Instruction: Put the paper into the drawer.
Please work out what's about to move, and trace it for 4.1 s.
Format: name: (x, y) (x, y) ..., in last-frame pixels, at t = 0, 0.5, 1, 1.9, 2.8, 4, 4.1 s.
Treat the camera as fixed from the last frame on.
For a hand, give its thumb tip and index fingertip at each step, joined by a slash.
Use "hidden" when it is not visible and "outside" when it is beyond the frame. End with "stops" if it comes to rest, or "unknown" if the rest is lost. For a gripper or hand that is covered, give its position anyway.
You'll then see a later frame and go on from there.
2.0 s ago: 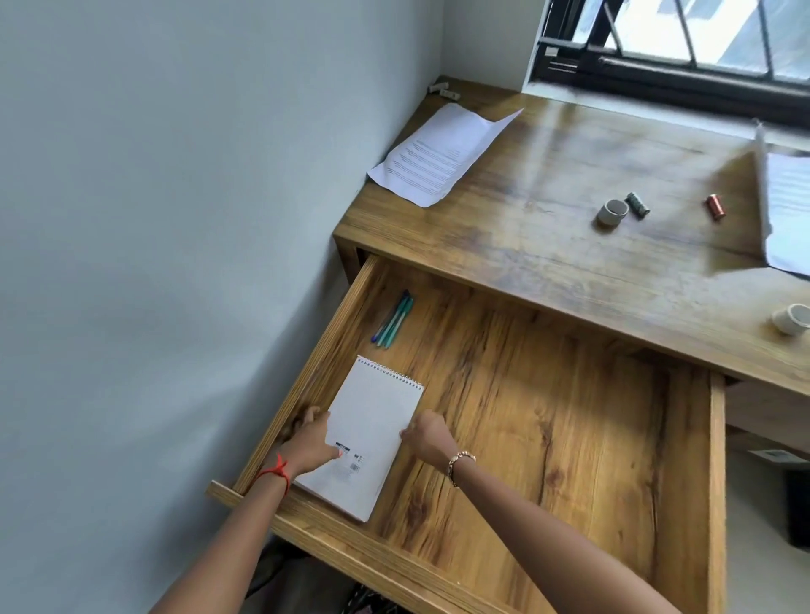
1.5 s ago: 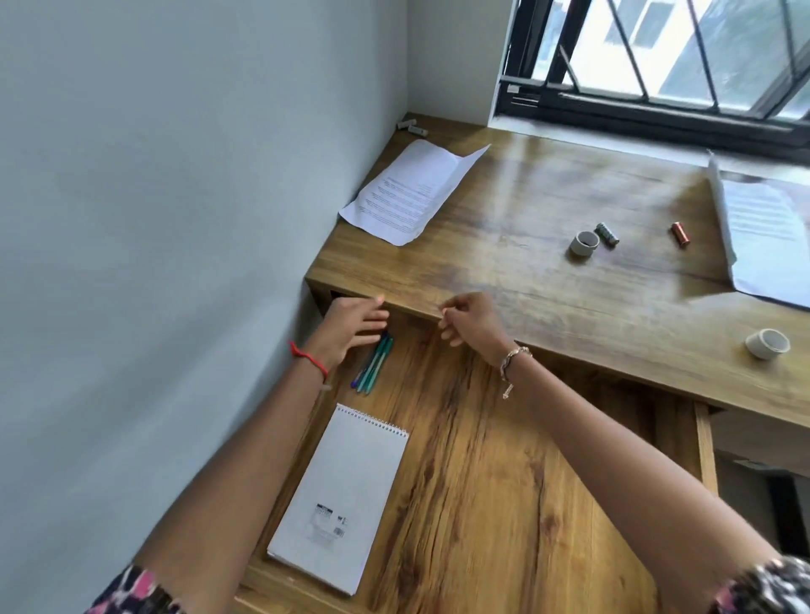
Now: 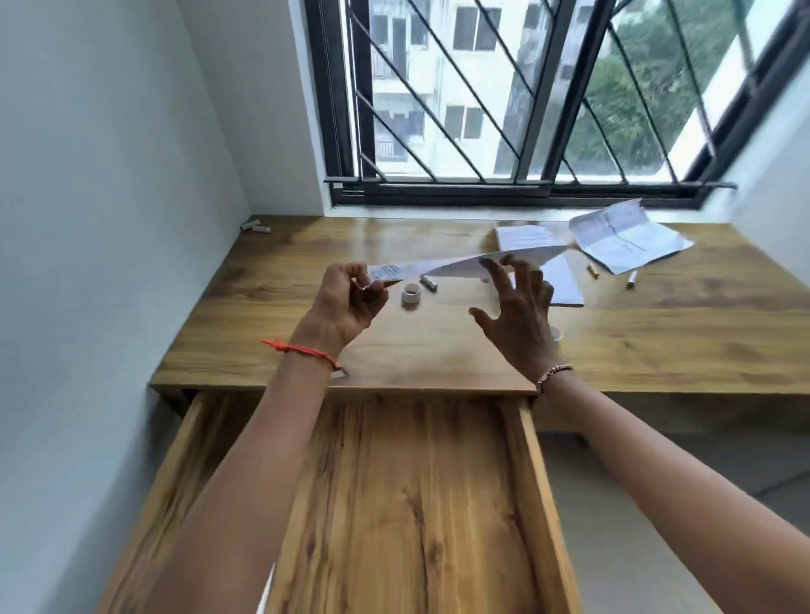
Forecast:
printed paper sheet: (458, 265) (652, 304) (770, 306) (717, 297) (682, 245) (650, 228) (652, 225)
creased paper sheet: (628, 237) (628, 237) (628, 237) (628, 237) (606, 218) hidden hidden
left hand: (372, 290)/(390, 276) (574, 323)/(605, 321) (751, 319)/(704, 320) (666, 278)/(669, 278) (637, 223)/(636, 227) (609, 215)/(615, 220) (612, 214)/(618, 217)
right hand: (472, 313)/(486, 261) (710, 335)/(714, 329) (756, 365)/(727, 331) (748, 292)/(744, 295) (704, 268)/(696, 268) (666, 235)/(670, 248) (672, 231)/(670, 244)

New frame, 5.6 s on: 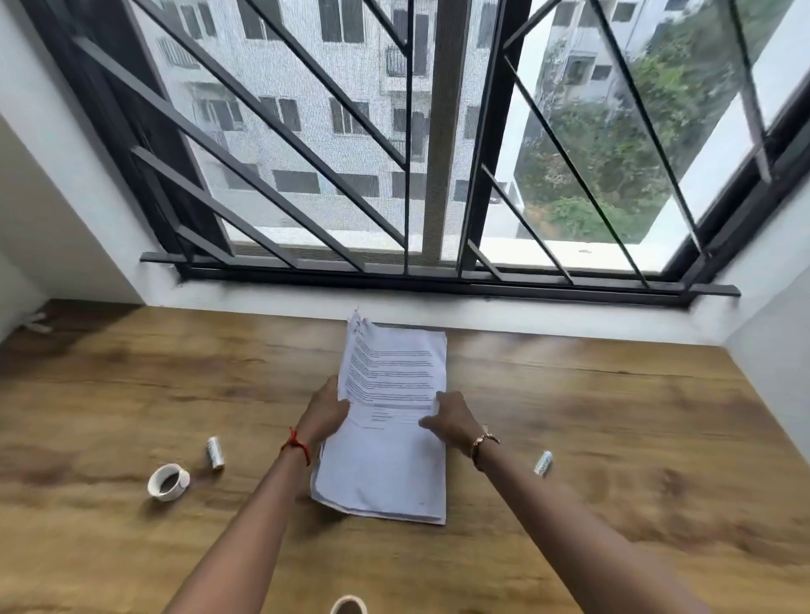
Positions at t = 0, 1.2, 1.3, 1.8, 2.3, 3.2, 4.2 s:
printed paper sheet: (387, 420) (381, 439) (378, 463) outside outside outside outside
left hand: (350, 401)/(356, 389) (304, 472)/(308, 423) (297, 509)/(300, 452) outside outside outside outside
right hand: (421, 421)/(428, 414) (435, 439)/(440, 424) (435, 469)/(441, 450) outside outside outside outside

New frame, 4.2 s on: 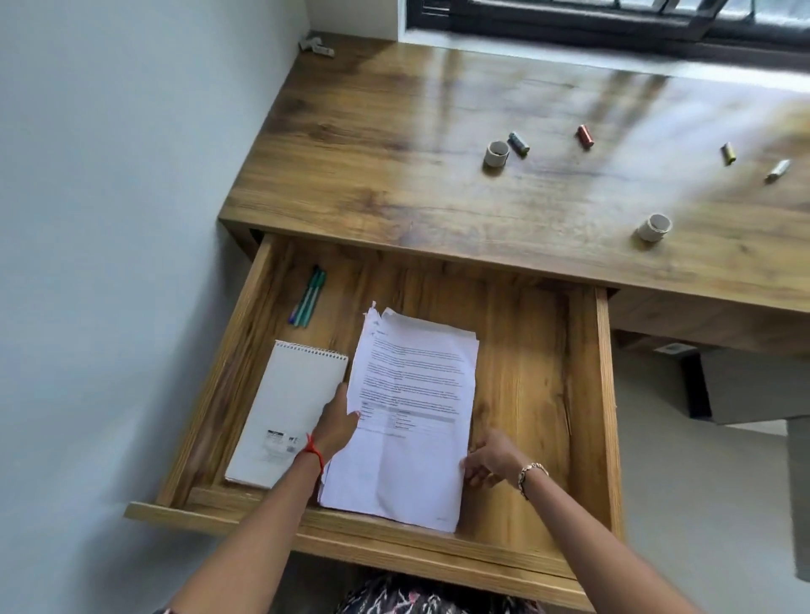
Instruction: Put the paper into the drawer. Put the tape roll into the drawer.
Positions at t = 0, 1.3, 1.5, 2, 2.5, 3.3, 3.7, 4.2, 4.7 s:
white tape roll: (496, 154) (496, 154) (496, 154) (496, 154) (498, 151) (578, 204) (574, 245) (488, 306) (426, 287)
white tape roll: (654, 228) (654, 228) (654, 228) (654, 228) (654, 227) (640, 190) (613, 242) (512, 312) (441, 297)
left hand: (358, 411)/(358, 386) (678, 336)/(683, 321) (682, 320)/(684, 310) (621, 252)/(621, 242) (522, 179)/(512, 153) (607, 207)/(577, 171) (604, 252)/(567, 212) (471, 325)/(454, 294) (448, 352)/(402, 322)
right hand: (466, 467)/(471, 467) (809, 376)/(797, 382) outside (772, 266)/(759, 264) (655, 236)/(634, 215) (640, 198)/(611, 177) (622, 254)/(595, 241) (515, 318)/(495, 304) (440, 298)/(435, 290)

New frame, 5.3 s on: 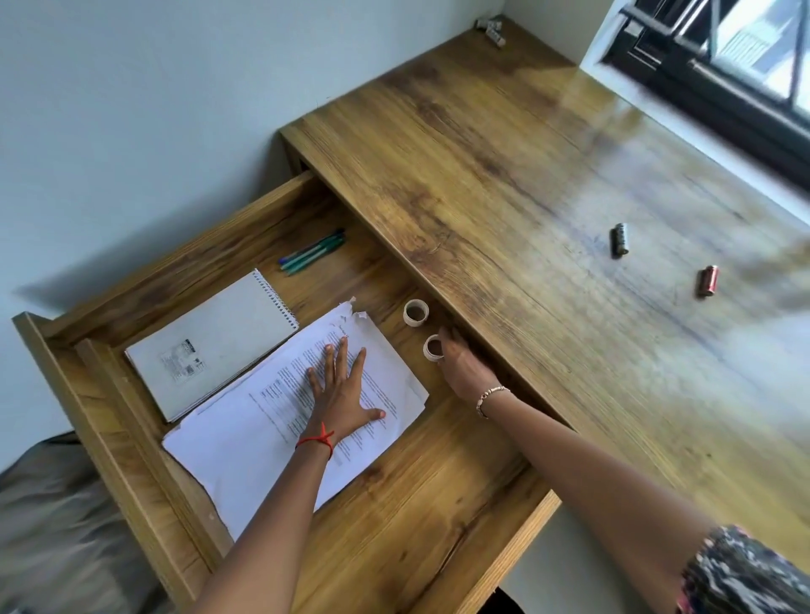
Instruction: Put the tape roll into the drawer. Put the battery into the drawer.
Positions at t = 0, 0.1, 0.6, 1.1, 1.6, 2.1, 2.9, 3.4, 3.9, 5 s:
grey battery: (620, 239) (620, 239) (620, 239) (620, 239) (660, 264) outside hidden hidden (616, 252) hidden
red battery: (709, 281) (709, 281) (709, 281) (709, 281) (722, 298) outside outside (808, 360) (619, 225) (452, 42)
white battery: outside outside outside outside outside outside outside outside (634, 235) (463, 46)
left hand: (387, 405)/(361, 342) (389, 404)/(363, 341) (463, 300)/(468, 272) (617, 273)/(633, 236) (659, 263)/(659, 258) outside outside outside (632, 235)/(641, 224) (467, 40)/(467, 26)
right hand: (448, 357)/(440, 322) (452, 360)/(441, 324) (532, 316)/(521, 306) (718, 289)/(729, 258) (721, 308)/(722, 283) outside outside outside (682, 257)/(676, 232) (497, 47)/(492, 26)

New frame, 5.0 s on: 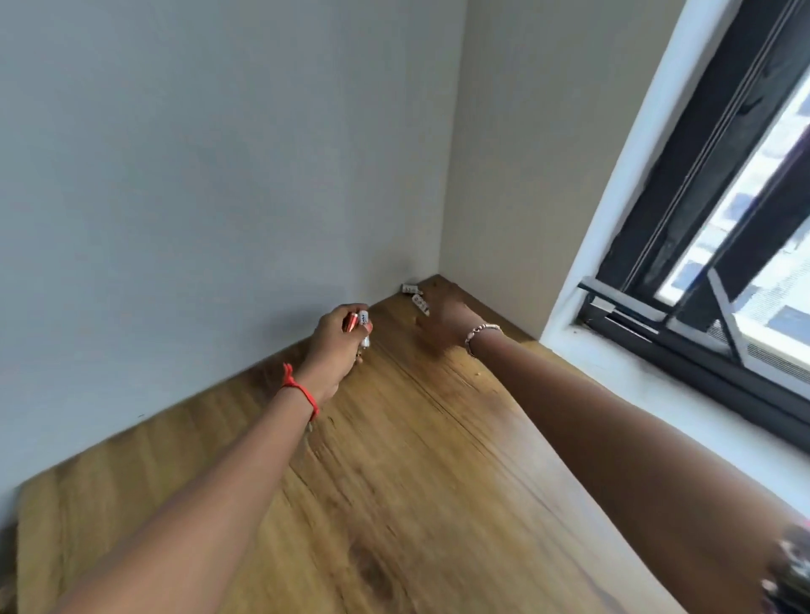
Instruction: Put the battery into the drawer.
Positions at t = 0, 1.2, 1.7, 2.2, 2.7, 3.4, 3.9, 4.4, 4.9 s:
red battery: (351, 323) (391, 446) outside hidden hidden hidden hidden hidden hidden
white battery: (364, 328) (412, 465) outside hidden hidden hidden hidden hidden hidden
pair of white batteries: (415, 297) (462, 469) outside hidden hidden hidden hidden hidden hidden
left hand: (369, 321)/(371, 304) (415, 449)/(422, 433) outside unknown
right hand: (420, 319)/(417, 293) (446, 450)/(437, 470) outside unknown

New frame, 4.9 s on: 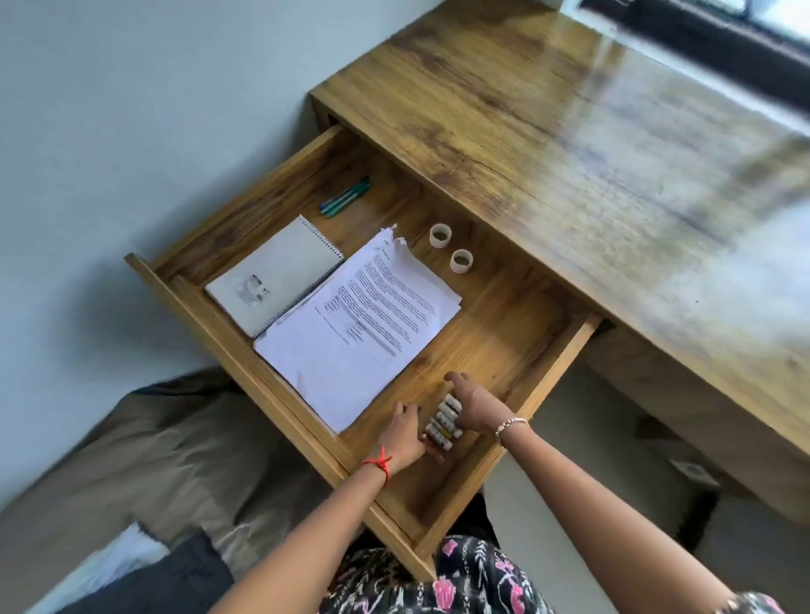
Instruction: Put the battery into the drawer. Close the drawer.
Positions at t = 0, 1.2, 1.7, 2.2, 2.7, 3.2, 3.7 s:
yellow battery: (442, 429) hidden (385, 445) (385, 445) (385, 445) hidden hidden
wooden drawer: (367, 329) (367, 329) (362, 314) (374, 307) (409, 266) (435, 243) (449, 244)
left hand: (431, 439)/(420, 405) (313, 379)/(315, 373) (271, 374)/(280, 376) (288, 373)/(313, 349) (353, 318)/(386, 280) (418, 250)/(453, 196) (438, 220)/(483, 176)
right hand: (462, 414)/(447, 371) (412, 415)/(416, 405) (320, 404)/(341, 407) (340, 387)/(362, 390) (376, 318)/(424, 298) (436, 269)/(484, 225) (470, 236)/(513, 195)

